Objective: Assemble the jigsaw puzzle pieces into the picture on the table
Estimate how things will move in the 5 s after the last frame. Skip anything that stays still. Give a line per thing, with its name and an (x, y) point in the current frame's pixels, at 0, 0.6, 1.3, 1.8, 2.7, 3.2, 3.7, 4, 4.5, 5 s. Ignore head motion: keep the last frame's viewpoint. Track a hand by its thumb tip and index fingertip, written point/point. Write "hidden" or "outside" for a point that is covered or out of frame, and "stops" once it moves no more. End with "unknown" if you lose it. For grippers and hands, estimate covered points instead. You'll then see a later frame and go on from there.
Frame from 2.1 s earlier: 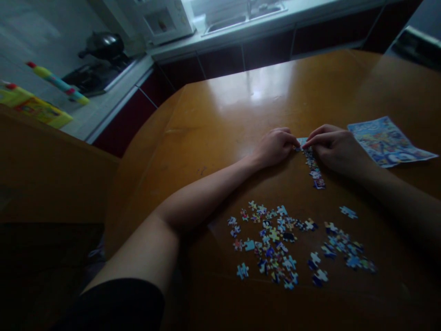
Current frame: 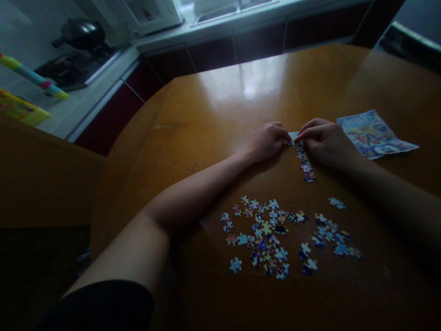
pale multicolored jigsaw piece: (245, 200) (245, 200) (245, 200) (245, 200) (245, 200) (246, 198) (269, 159) (291, 135) (289, 140) (290, 147)
left hand: (280, 139)/(291, 142) (280, 139)/(291, 142) (281, 139)/(291, 142) (280, 139)/(290, 143) (278, 132)/(289, 132) (276, 132)/(288, 133) (275, 131)/(287, 132) (293, 138)/(293, 133) (290, 140)/(291, 139) (287, 147)/(287, 145)
right hand: (301, 138)/(294, 145) (303, 138)/(294, 145) (305, 138)/(294, 143) (302, 138)/(294, 144) (248, 202)/(247, 200) (252, 200)/(248, 196) (272, 157)/(271, 158) (299, 133)/(301, 132) (302, 132)/(299, 132) (310, 128)/(304, 129)

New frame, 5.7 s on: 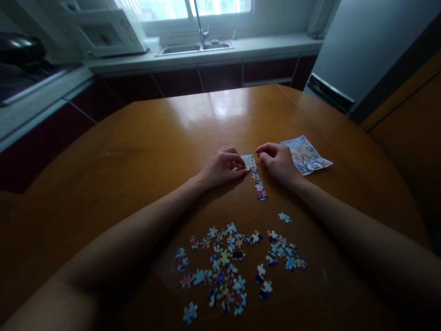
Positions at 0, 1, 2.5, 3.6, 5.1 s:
left hand: (246, 171)/(246, 168) (239, 165)/(250, 168) (240, 166)/(248, 170) (234, 163)/(243, 169) (241, 165)/(252, 170)
right hand: (260, 154)/(255, 154) (262, 155)/(254, 156) (257, 163)/(248, 172) (263, 161)/(254, 167) (263, 160)/(254, 165)

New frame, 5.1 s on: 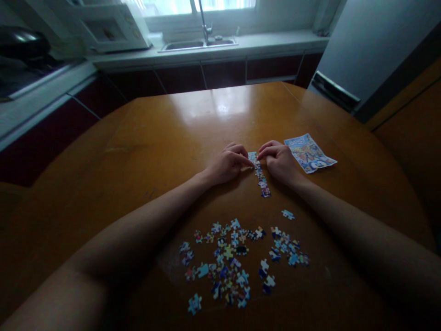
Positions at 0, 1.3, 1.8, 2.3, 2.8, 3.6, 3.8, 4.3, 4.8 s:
dark patterned jigsaw piece: (243, 234) (243, 234) (241, 233) (239, 232) (248, 203) (254, 164) (254, 165) (253, 166) (252, 170)
left hand: (245, 162)/(255, 167) (236, 158)/(249, 155) (240, 158)/(249, 157) (240, 158)/(249, 159) (241, 158)/(250, 160) (251, 162)/(249, 164) (252, 165)/(251, 168) (251, 164)/(249, 168) (250, 168)/(247, 172)
right hand: (267, 157)/(257, 162) (265, 155)/(257, 157) (248, 230)/(250, 233) (246, 235)/(240, 237) (244, 204)/(245, 207) (256, 162)/(253, 162) (257, 163)/(253, 163) (256, 161)/(253, 162) (255, 167)/(254, 170)

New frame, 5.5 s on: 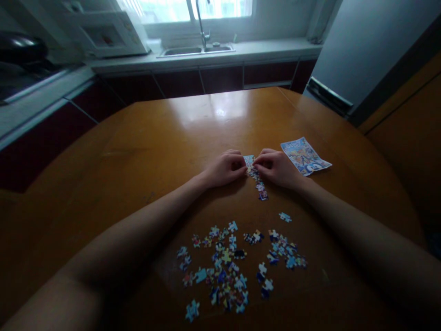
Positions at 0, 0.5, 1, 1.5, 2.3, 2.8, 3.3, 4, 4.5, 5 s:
left hand: (247, 169)/(243, 172) (242, 170)/(248, 176) (244, 170)/(248, 170) (248, 174)/(249, 172) (241, 169)/(248, 176) (247, 170)/(253, 175) (245, 170)/(251, 176) (245, 168)/(250, 174) stops
right hand: (256, 167)/(253, 170) (260, 170)/(251, 177) (260, 170)/(252, 176) (259, 170)/(251, 176) (261, 170)/(253, 177) (264, 160)/(256, 166) stops

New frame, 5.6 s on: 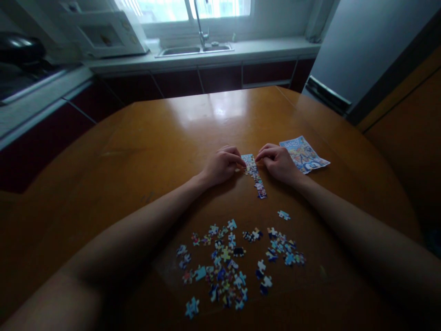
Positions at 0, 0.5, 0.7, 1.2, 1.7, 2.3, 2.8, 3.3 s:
white and purple jigsaw piece: (281, 238) (281, 238) (281, 238) (282, 236) (283, 217) (250, 167) (250, 166) (251, 171)
left hand: (240, 163)/(247, 168) (238, 162)/(247, 166) (242, 167)/(249, 172) (237, 164)/(249, 166) (238, 163)/(250, 164) (253, 171)/(252, 166) (252, 168)/(251, 165) (242, 154)/(246, 164)
right hand: (263, 159)/(256, 163) (266, 163)/(260, 162) (278, 207)/(274, 211) (287, 235)/(286, 241) (285, 220)/(283, 221) (255, 166)/(255, 165) (255, 168)/(255, 165) (255, 171)/(252, 173)

